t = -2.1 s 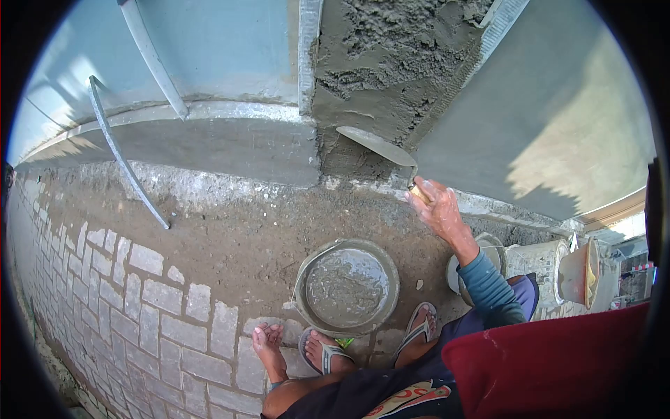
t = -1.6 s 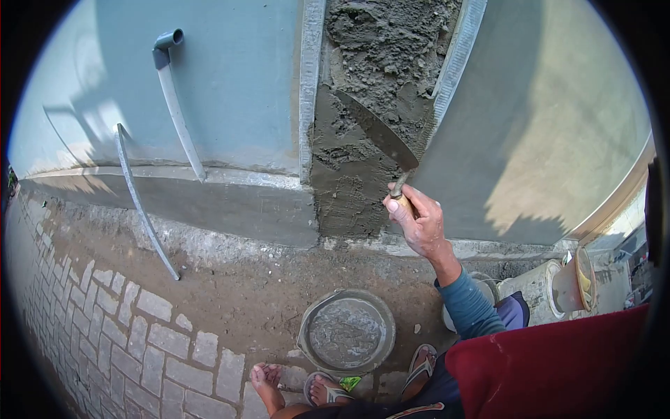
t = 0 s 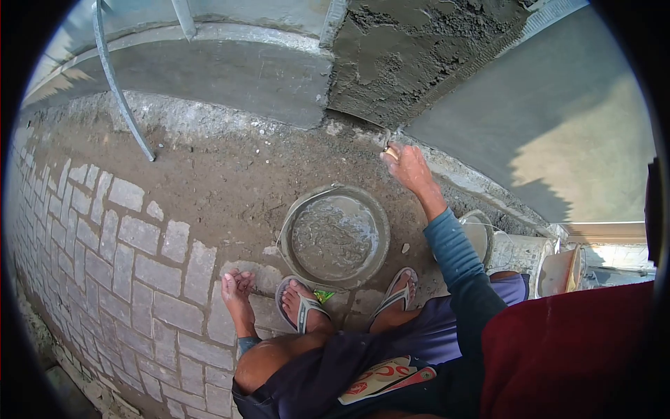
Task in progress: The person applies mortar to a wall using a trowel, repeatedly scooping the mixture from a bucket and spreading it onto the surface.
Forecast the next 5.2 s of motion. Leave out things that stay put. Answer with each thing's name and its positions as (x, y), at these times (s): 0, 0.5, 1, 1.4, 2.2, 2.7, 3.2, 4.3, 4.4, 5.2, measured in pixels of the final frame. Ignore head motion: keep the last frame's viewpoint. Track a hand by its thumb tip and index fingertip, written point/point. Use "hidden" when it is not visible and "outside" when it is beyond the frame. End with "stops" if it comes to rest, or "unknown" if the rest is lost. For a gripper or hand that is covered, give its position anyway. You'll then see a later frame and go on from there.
pointed trowel with wooden handle: (368, 125) (417, 79) (460, 3) (436, 12) (392, 92) (387, 64) (481, 35) outside outside outside
left hand: (225, 271)/(236, 268) (225, 270)/(237, 267) (224, 266)/(234, 265) (221, 267)/(231, 266) (219, 271)/(231, 270) (222, 264)/(233, 262) (215, 269)/(227, 267) (211, 266)/(223, 263) (212, 267)/(223, 266) (218, 265)/(228, 264)
right hand: (384, 155)/(389, 146) (426, 127)/(437, 115) (449, 69)/(441, 59) (435, 53)/(416, 57) (389, 131)/(382, 133) (398, 110)/(408, 109) (473, 93)/(483, 96) (441, 39)/(426, 34) (431, 14)/(409, 14) (422, 9)/(399, 21)

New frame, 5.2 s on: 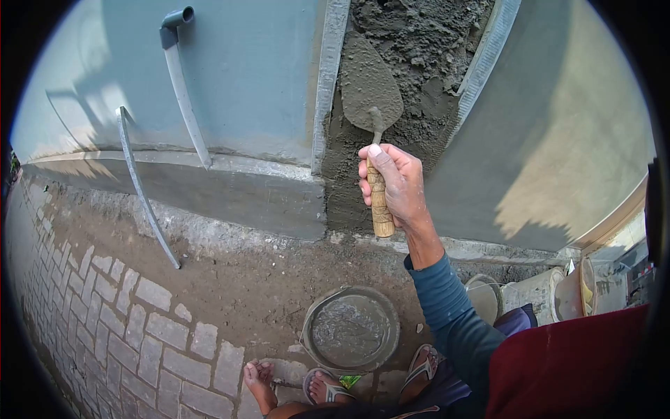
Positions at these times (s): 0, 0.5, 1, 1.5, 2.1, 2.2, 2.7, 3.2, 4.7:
pointed trowel with wooden handle: (374, 109) (376, 177) (397, 147) (371, 224) (408, 178) (386, 206) (378, 225) (408, 193) (377, 218)
right hand: (373, 144)/(361, 156) (379, 211)/(378, 224) (412, 185)/(414, 193) (391, 248)/(396, 239) (421, 219)/(429, 210) (404, 237)/(410, 227) (394, 249)/(398, 240) (420, 229)/(428, 220) (393, 243)/(399, 233)

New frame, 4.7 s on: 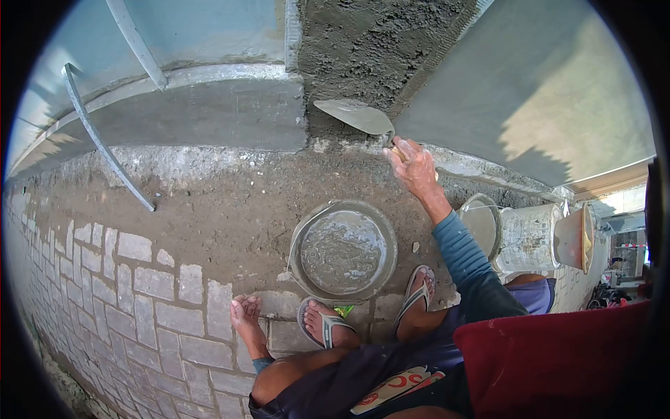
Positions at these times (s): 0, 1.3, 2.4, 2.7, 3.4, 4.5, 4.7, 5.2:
pointed trowel with wooden handle: (368, 120) (436, 61) (390, 111) (427, 40) (415, 61) (359, 242) (360, 240) (342, 233)
wide gray mortar bucket: (343, 251) (343, 251) (343, 251) (343, 251) (343, 251) (342, 252) (340, 248) (329, 247)
left hand: (231, 299)/(242, 295) (241, 289)/(251, 286) (241, 296)/(252, 293) (241, 291)/(253, 288) (239, 296)/(251, 293) (327, 291)/(321, 282) (318, 278)/(313, 271) (315, 279)/(306, 274)
right hand: (389, 149)/(396, 138) (454, 119)/(469, 105) (423, 102)/(435, 116) (478, 43)/(483, 66) (461, 54)/(468, 75) (398, 259)/(392, 249) (400, 251)/(397, 244) (367, 248)/(371, 243)

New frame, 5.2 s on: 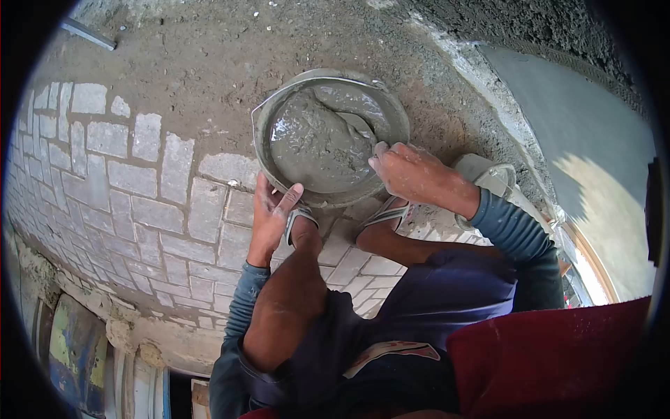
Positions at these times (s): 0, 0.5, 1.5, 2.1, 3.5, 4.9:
pointed trowel with wooden handle: (357, 128) (378, 179) hidden (376, 167) hidden hidden
left hand: (299, 180)/(289, 164) (246, 299)/(239, 286) (308, 394)/(306, 388) (289, 206)/(274, 198) outside outside
right hand: (379, 165)/(386, 159) (420, 215)/(427, 215) unknown

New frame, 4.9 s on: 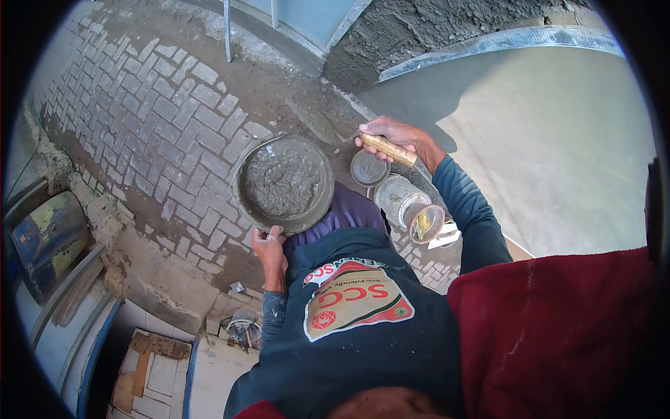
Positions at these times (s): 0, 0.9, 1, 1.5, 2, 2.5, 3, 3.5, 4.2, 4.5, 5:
pointed trowel with wooden handle: (337, 133) (318, 174) (322, 176) (353, 110) (356, 118) (314, 178) (352, 92) (347, 80) (380, 62) (371, 79) (405, 78)
wide gray mortar bucket: (284, 184) (299, 172) (297, 174) (289, 176) (292, 173) (294, 173) (289, 186) (293, 192) stops
left hand: (278, 224)/(270, 218) (283, 212)/(276, 203) (282, 212)/(275, 203) (277, 215)/(269, 205) (279, 208)/(274, 199) (279, 214)/(273, 205) (281, 226)/(273, 217) (285, 237)/(277, 229) (285, 230)/(276, 224) stops
right hand: (361, 124)/(363, 142) (345, 181)/(351, 180) (349, 181)/(356, 184) (379, 103)/(378, 122) (401, 140)/(403, 129) (343, 180)/(352, 183) (366, 80)/(363, 94) (353, 83)/(361, 94) (393, 74)/(392, 85) (391, 97)/(391, 107) (431, 89)/(421, 104)

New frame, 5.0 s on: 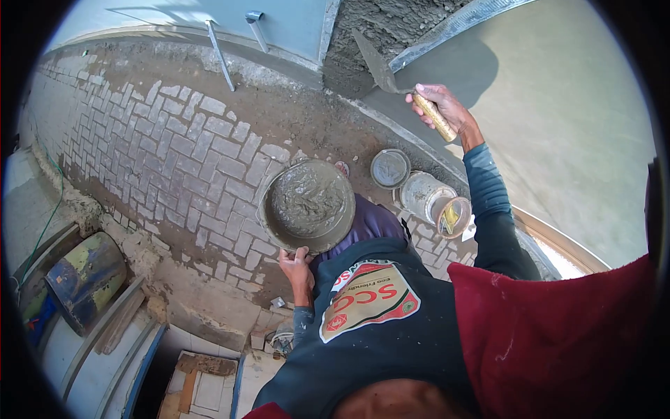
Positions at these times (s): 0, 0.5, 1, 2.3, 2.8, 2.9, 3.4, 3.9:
pointed trowel with wooden handle: (387, 81) (370, 93) (374, 68) (374, 90) (400, 89) (392, 103) (327, 171) (329, 191)
wide gray mortar bucket: (308, 206) (307, 206) (305, 203) (307, 203) (309, 198) (311, 195) (318, 190) (313, 189)
left hand: (304, 247)/(296, 241) (302, 246)/(293, 240) (301, 242)/(292, 236) (304, 244)/(296, 238) (303, 237)/(295, 232) (303, 234)/(295, 227) (309, 227)/(300, 219) (308, 227)/(300, 218)
right hand: (415, 85)/(410, 103) (378, 94)/(386, 103) (390, 81)/(393, 94) (384, 112)/(392, 106) (412, 121)/(419, 112) (407, 133)/(411, 128) (347, 185)/(352, 180) (364, 196)/(370, 199)

